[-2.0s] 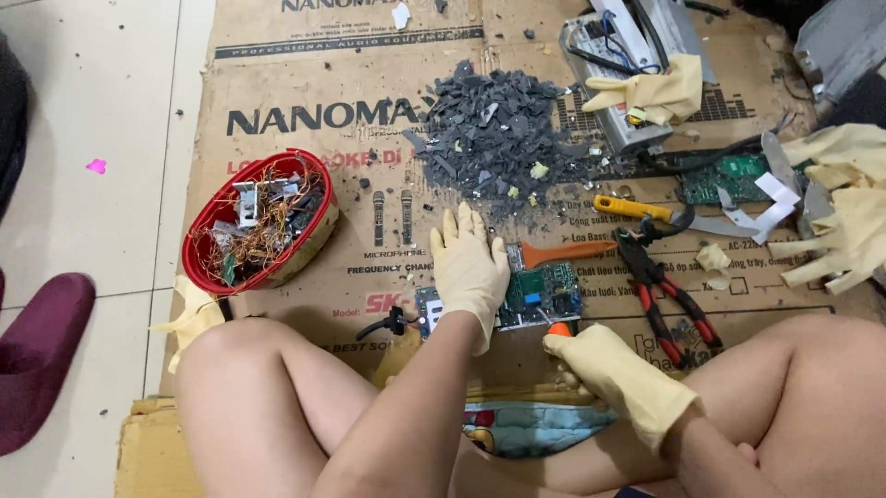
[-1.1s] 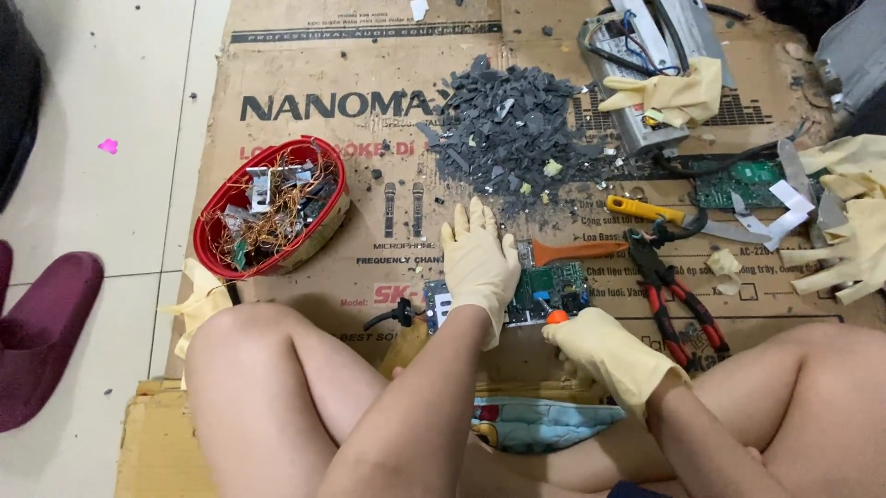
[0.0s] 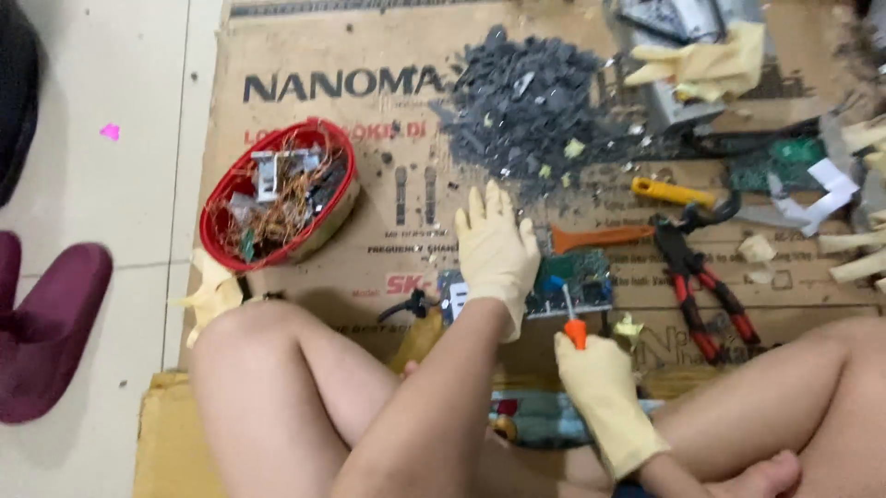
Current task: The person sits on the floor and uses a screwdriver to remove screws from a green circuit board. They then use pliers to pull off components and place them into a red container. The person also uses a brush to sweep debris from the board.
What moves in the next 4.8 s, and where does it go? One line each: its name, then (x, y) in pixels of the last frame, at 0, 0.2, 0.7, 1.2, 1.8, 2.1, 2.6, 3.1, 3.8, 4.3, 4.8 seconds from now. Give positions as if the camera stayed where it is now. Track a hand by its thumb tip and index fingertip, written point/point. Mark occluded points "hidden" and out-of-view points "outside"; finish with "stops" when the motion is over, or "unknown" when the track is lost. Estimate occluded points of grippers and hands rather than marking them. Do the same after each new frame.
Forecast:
green circuit board in metal frame: (530, 288) (528, 286) (531, 283) (527, 279) (521, 275) (524, 276) (546, 308) (544, 310) (528, 299) (537, 306) (531, 294)
orange-handled screwdriver: (574, 332) (595, 331) (625, 317) (622, 313) (600, 305) (577, 310) (569, 311) (573, 317) stops
left hand: (525, 226)/(499, 191) (524, 223)/(499, 189) (550, 287)/(542, 269) (544, 265)/(540, 264) (552, 265)/(541, 257) (554, 263)/(548, 253) (567, 267)/(566, 273) (578, 290)/(564, 278) (549, 275)/(538, 274) (576, 282)/(563, 272) (552, 273)/(545, 264)
right hand: (563, 341)/(574, 358) (582, 341)/(592, 352) (606, 321)/(606, 345) (605, 314)/(601, 340) (580, 309)/(579, 331) (561, 324)/(562, 337) (558, 326)/(557, 339) (563, 337)/(562, 345) stops

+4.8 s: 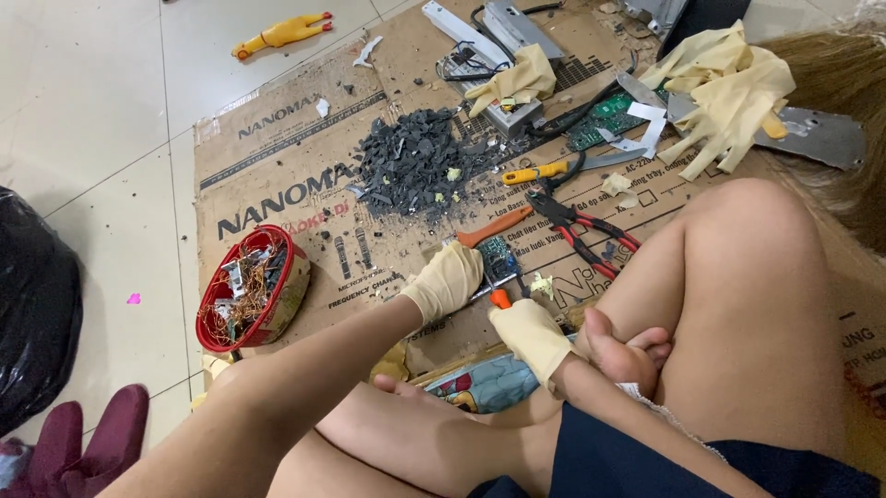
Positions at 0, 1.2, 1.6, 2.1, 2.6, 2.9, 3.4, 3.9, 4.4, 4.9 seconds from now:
orange-handled screwdriver: (500, 299) (499, 304) (497, 302) (499, 301) (500, 302) (500, 300) (500, 299) (513, 303) (539, 267) (539, 287)
left hand: (470, 266)/(463, 262) (463, 267)/(461, 266) (466, 271)/(477, 249) (477, 286)/(477, 257) (486, 285)/(472, 270) (469, 272)/(460, 261) (420, 237)/(429, 232) (284, 275)/(221, 272) (436, 278)/(429, 277) (442, 259)/(435, 283)
right hand: (494, 314)/(511, 327) (491, 316)/(508, 326) (491, 319)/(504, 329) (493, 316)/(508, 327) (492, 318)/(506, 329) (493, 318)/(507, 330) (494, 315)/(508, 328) (507, 319)/(518, 337) (527, 275)/(539, 301) (527, 300)/(544, 298)

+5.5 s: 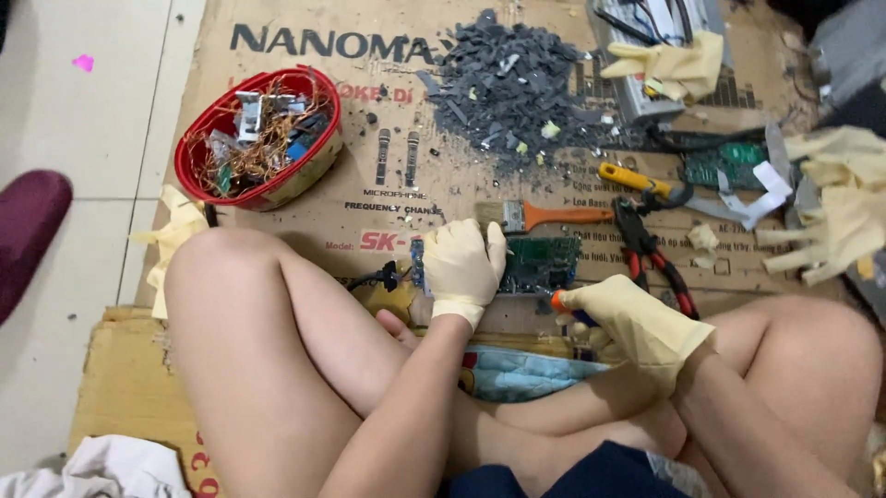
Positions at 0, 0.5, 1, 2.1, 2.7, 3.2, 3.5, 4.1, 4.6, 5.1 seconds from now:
orange-handled screwdriver: (561, 300) (548, 296) (549, 301) (579, 291) (572, 302) (582, 301) (575, 310) stops
right hand: (564, 294)/(568, 322) (543, 295)/(557, 318) (546, 305)/(540, 321) (571, 294)/(589, 311) (577, 296)/(596, 332) (582, 303)/(601, 337) (579, 303)/(597, 336) (572, 296)/(581, 334) (579, 299)/(595, 333) (586, 299)/(587, 325)

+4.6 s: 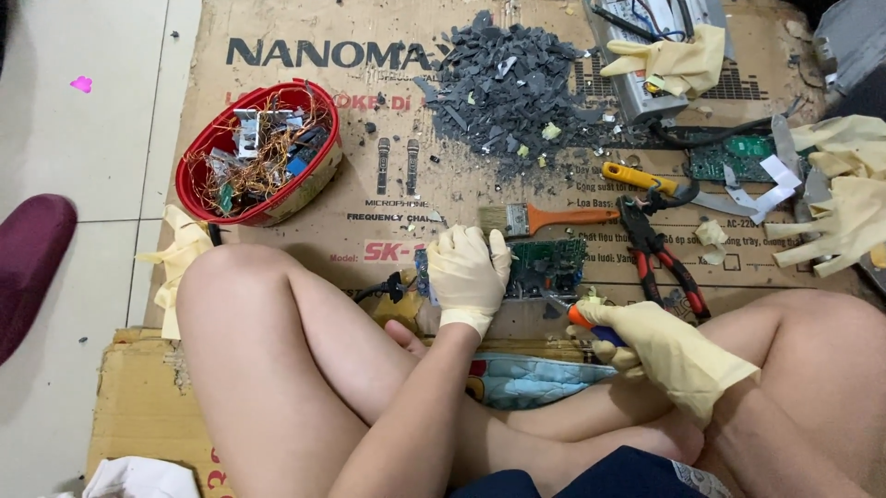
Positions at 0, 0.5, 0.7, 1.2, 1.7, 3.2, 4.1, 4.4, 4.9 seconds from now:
orange-handled screwdriver: (580, 317) (583, 315) (579, 314) (572, 315) (564, 315) (554, 312) (548, 310) (550, 319) (562, 328)
left hand: (496, 233)/(481, 243) (495, 233)/(477, 240) (494, 231)/(477, 240) (498, 235)/(483, 248) (500, 236)/(487, 246) (487, 233)/(477, 243) (480, 243)/(468, 255) (479, 242)/(470, 251) (476, 237)/(464, 248)
right hand: (583, 302)/(599, 335) (590, 301)/(590, 326) (587, 302)/(581, 326) (563, 294)/(580, 322) (565, 309)/(558, 338) (550, 316)/(546, 353) (534, 311)/(560, 339) (537, 316)/(554, 347) (558, 319)/(572, 363)

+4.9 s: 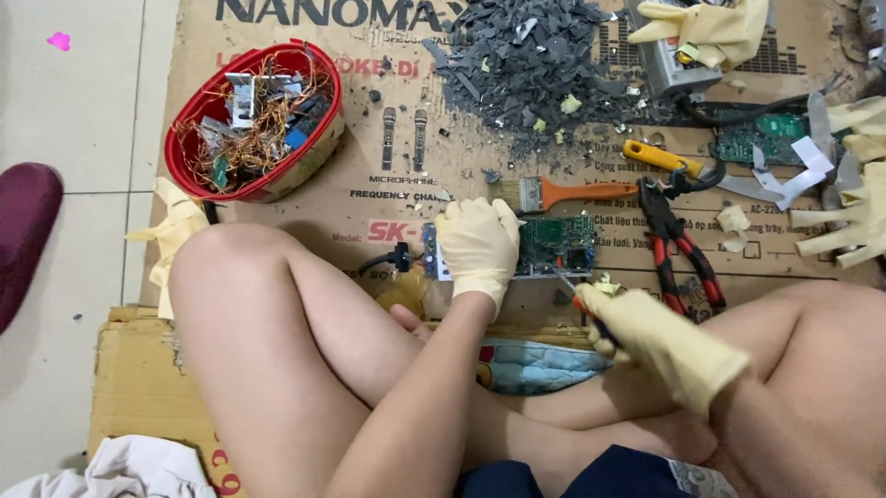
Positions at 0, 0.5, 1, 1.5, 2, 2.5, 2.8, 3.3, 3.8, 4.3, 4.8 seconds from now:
green circuit board in metal frame: (511, 249) (509, 245) (516, 241) (517, 238) (531, 250) (531, 256) (531, 253) (529, 250) (526, 243) stops
orange-handled screwdriver: (581, 299) (565, 284) (601, 268) (592, 273) (586, 280) (585, 278) (575, 277) (561, 287) (555, 288) (573, 273) (585, 277)
left hand: (499, 204)/(487, 215) (500, 202)/(488, 214) (503, 195)/(490, 209) (502, 197)/(491, 205) (540, 221)/(509, 223) (522, 293)/(506, 249) (510, 273)/(506, 245) (504, 262)/(507, 242) (513, 275)/(501, 235) (518, 280)/(508, 234) (518, 281)/(502, 234)
right hand: (578, 290)/(590, 334) (558, 277)/(577, 322) (598, 285)/(605, 286) (588, 267)/(617, 307) (590, 278)/(606, 319) (576, 279)/(606, 314) (566, 278)/(592, 297) (551, 288)/(557, 309) (540, 285)/(553, 308) (552, 277)/(579, 304) (576, 273)/(568, 309)

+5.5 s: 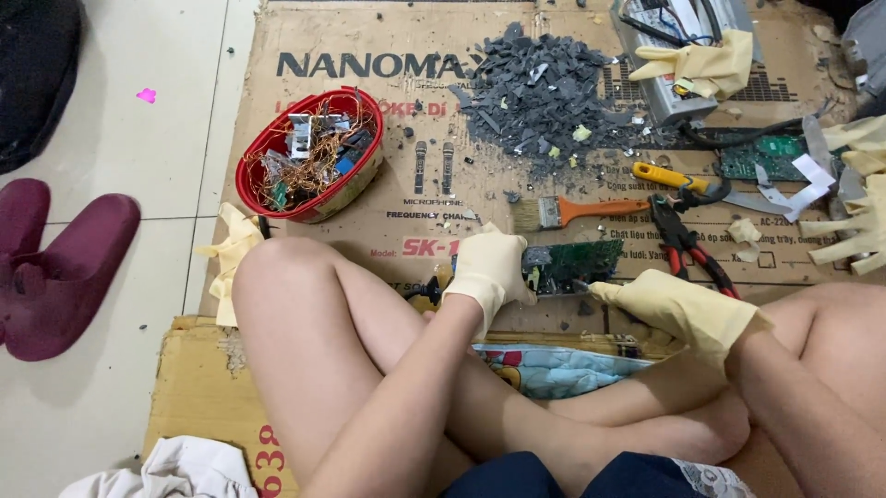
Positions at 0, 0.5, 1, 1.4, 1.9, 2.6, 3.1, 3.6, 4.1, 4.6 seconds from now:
green circuit board in metal frame: (537, 270) (534, 272) (534, 265) (530, 266) (534, 269) (537, 266) (533, 270) (534, 265) (528, 227) (479, 82)
orange-handled screwdriver: (597, 290) (581, 288) (581, 304) (593, 298) (576, 290) (586, 298) (577, 288) (592, 303) (605, 266) (630, 264)
left hand: (525, 300)/(513, 257) (520, 305)/(512, 255) (526, 304)/(510, 257) (523, 303)/(507, 256) (520, 302)/(513, 262) (531, 305)/(509, 261) (521, 300)/(511, 260) (525, 302)/(509, 258) (534, 272)/(495, 243) (433, 97)/(440, 101)
right hand: (594, 292)/(636, 324) (577, 281)/(606, 305) (563, 299)/(580, 326) (584, 301)/(612, 343) (559, 286)/(598, 328) (571, 291)/(590, 331) (572, 290)/(601, 320) (571, 301)/(597, 327) (584, 266)/(591, 282) (628, 270)/(625, 281)

